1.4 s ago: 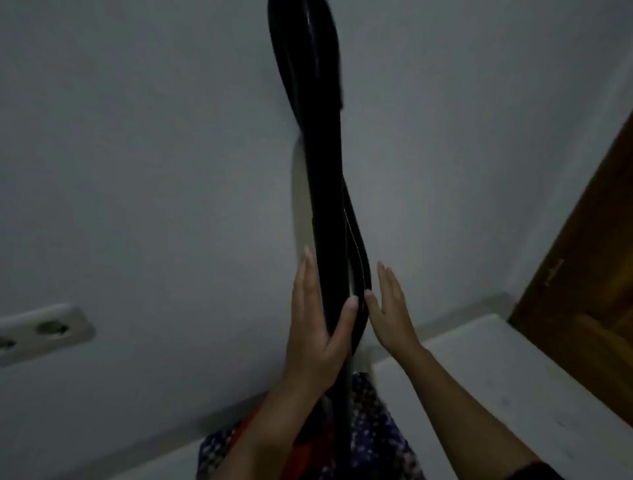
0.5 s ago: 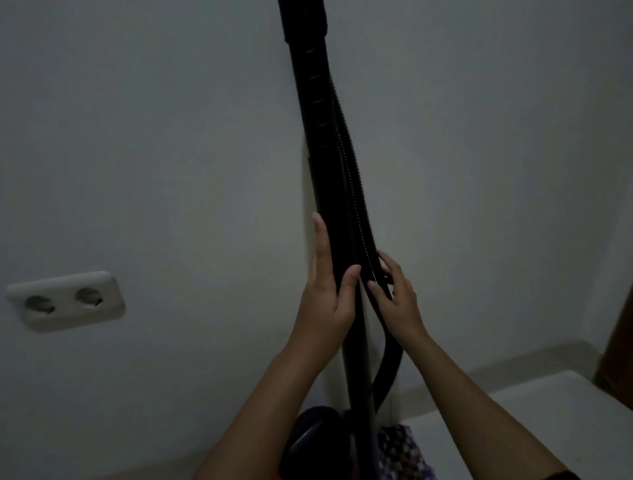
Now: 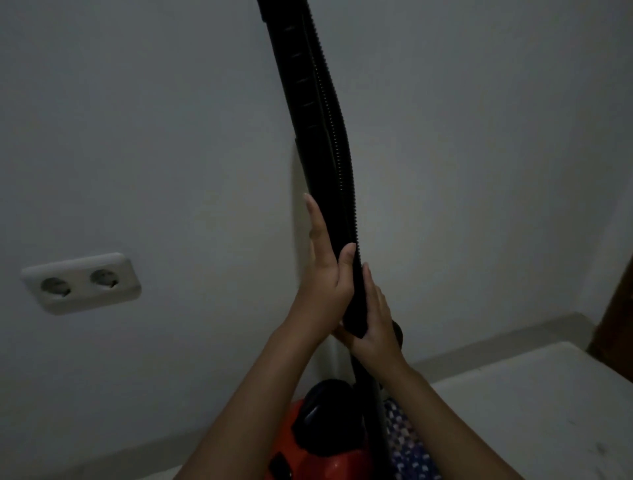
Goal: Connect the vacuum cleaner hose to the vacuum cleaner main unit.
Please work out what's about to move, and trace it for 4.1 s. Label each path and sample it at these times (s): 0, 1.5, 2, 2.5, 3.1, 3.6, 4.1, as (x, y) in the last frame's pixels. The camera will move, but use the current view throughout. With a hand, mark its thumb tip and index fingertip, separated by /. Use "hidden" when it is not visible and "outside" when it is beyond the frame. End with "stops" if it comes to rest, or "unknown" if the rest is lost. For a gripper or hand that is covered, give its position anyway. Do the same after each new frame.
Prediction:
black vacuum wand with hose and floor head: (338, 233) (297, 344) (309, 319) (212, 13) hidden hidden outside
red and black vacuum cleaner body: (321, 445) (324, 461) (322, 471) outside outside outside outside
left hand: (353, 241)/(310, 194) (330, 419)/(314, 374) (334, 442)/(342, 401) (275, 465)/(310, 392) outside outside outside
right hand: (330, 318)/(364, 261) (312, 361)/(308, 307) (318, 350)/(313, 294) (258, 199)/(283, 118) unknown

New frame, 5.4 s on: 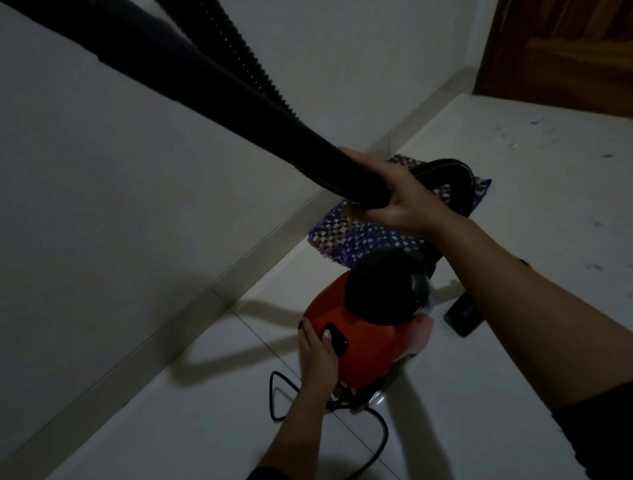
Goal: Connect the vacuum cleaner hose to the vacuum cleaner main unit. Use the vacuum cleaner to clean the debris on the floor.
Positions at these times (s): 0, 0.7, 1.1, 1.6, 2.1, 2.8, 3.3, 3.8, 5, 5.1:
black vacuum wand with hose and floor head: (346, 178) (348, 180) (343, 186) (346, 184) (358, 223) (575, 329) outside hidden outside outside
left hand: (324, 327)/(302, 313) (336, 328)/(315, 298) (340, 326)/(319, 296) (410, 254)/(416, 204) (338, 230)/(347, 185) outside/(623, 348) unknown
right hand: (340, 206)/(330, 149) (336, 206)/(328, 150) (334, 211)/(326, 150) (361, 207)/(357, 158) (373, 245)/(355, 187) (554, 287)/(532, 296) outside outside outside outside

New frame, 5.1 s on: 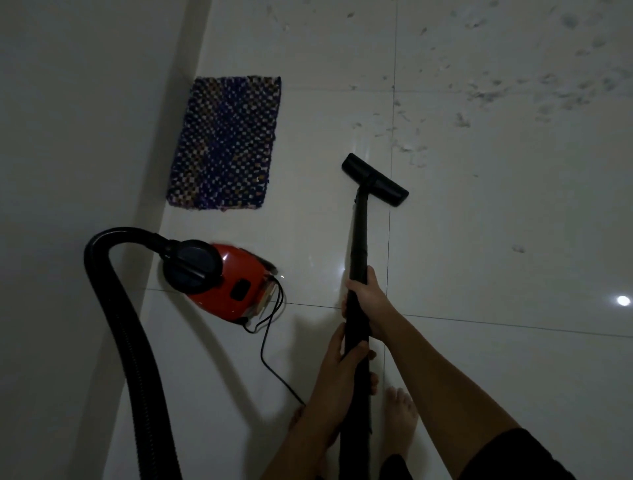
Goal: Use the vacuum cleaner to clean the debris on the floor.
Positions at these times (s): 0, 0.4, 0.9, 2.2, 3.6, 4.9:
black vacuum wand with hose and floor head: (357, 320) (368, 267) (343, 186) (235, 4) outside outside
left hand: (367, 346)/(362, 320) (376, 270)/(370, 258) (347, 181)/(339, 176) outside outside outside
right hand: (343, 284)/(348, 269) (349, 239)/(361, 215) (323, 169)/(332, 150) outside/(224, 7) outside outside

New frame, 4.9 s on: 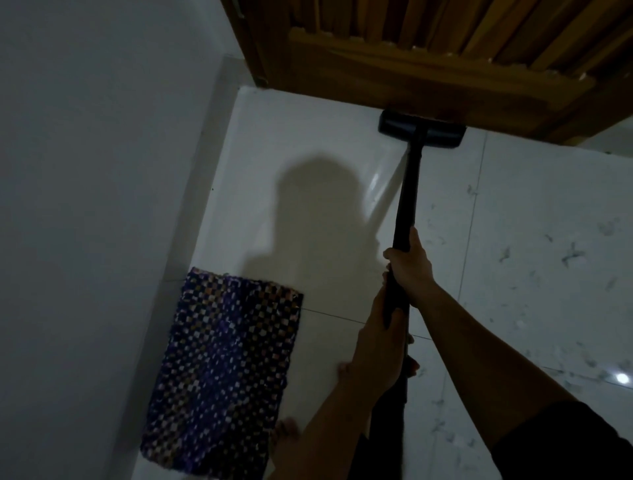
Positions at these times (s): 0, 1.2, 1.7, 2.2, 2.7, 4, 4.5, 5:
black vacuum wand with hose and floor head: (396, 295) outside outside outside outside (554, 388) outside outside
left hand: (402, 304)/(394, 279) outside outside outside outside (595, 412)/(576, 378) outside outside
right hand: (388, 256)/(402, 228) outside/(378, 436) outside/(394, 456) outside/(364, 475) (430, 427)/(450, 375) (539, 330)/(559, 296) (547, 417)/(568, 375) outside/(534, 473)

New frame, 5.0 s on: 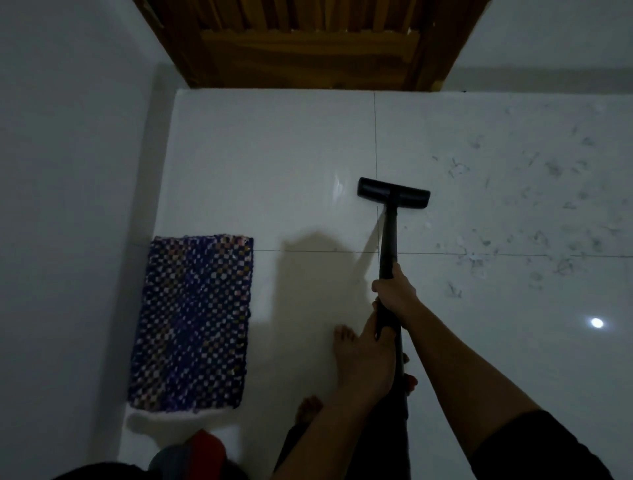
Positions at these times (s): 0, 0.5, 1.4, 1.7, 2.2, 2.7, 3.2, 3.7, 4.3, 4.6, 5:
black vacuum wand with hose and floor head: (387, 318) (364, 392) outside outside outside outside outside (419, 434) (484, 352) (509, 299) (518, 239)
left hand: (389, 322)/(391, 308) (365, 411)/(380, 397) outside outside outside outside outside (434, 458)/(429, 428) (507, 355)/(496, 339) (534, 295)/(521, 284) (542, 226)/(532, 221)
right hand: (378, 287)/(396, 259) (352, 351)/(368, 312) (366, 435)/(379, 391) outside/(389, 455) outside outside outside/(397, 451) (395, 387)/(403, 345) (462, 313)/(474, 281) (486, 267)/(496, 237) (496, 212)/(503, 188)

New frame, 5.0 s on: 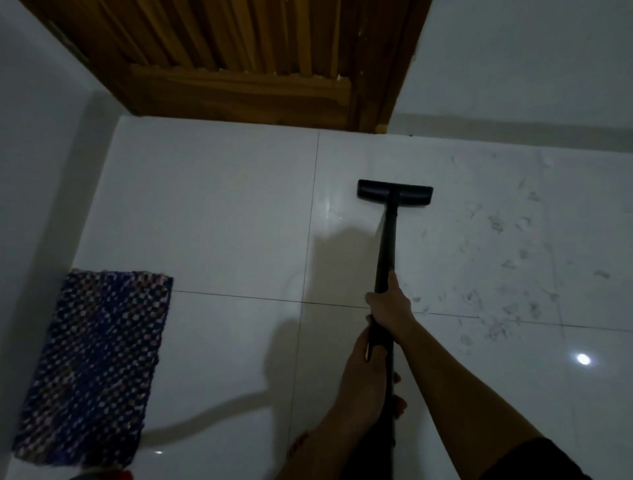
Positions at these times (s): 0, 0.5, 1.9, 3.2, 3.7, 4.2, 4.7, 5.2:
black vacuum wand with hose and floor head: (379, 336) (405, 269) (329, 475) outside outside outside outside outside
left hand: (384, 336)/(387, 321) (413, 262)/(412, 253) outside/(335, 472) outside outside outside outside outside
right hand: (370, 297)/(389, 265) (394, 238)/(410, 213) (316, 416)/(340, 366) outside outside outside outside outside

